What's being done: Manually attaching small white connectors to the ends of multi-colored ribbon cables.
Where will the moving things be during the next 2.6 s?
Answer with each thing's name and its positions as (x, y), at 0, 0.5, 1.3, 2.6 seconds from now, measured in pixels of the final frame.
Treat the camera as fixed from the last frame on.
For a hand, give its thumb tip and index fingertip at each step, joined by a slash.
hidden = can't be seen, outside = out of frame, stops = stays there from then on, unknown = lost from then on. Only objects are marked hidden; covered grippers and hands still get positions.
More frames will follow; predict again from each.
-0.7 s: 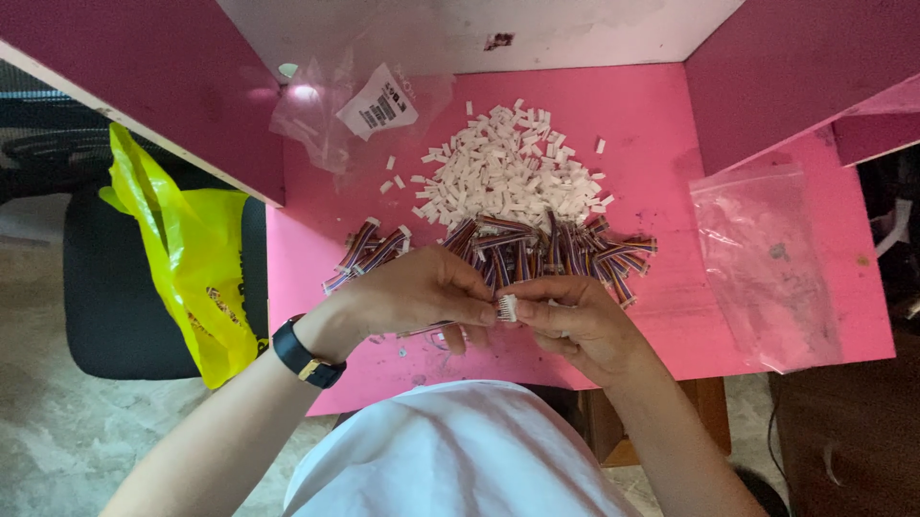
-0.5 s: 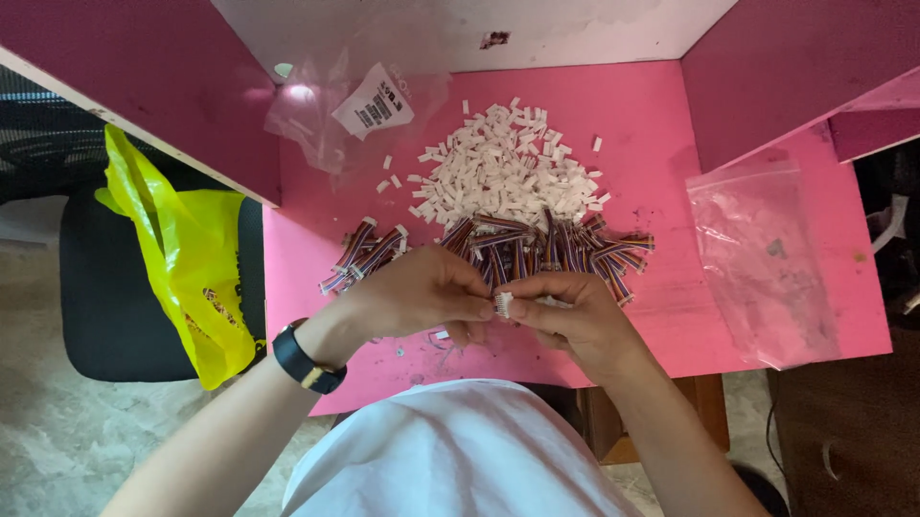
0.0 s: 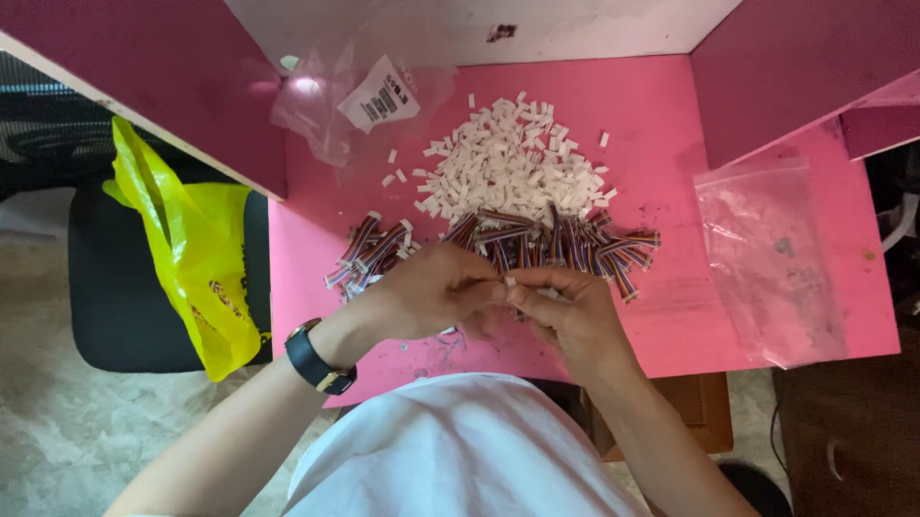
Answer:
left hand: (490, 293)/(502, 310) (485, 290)/(489, 307) (481, 283)/(479, 288) (437, 259)/(441, 253)
right hand: (512, 298)/(511, 278) (506, 297)/(503, 280) (507, 291)/(504, 272) (586, 271)/(584, 275)

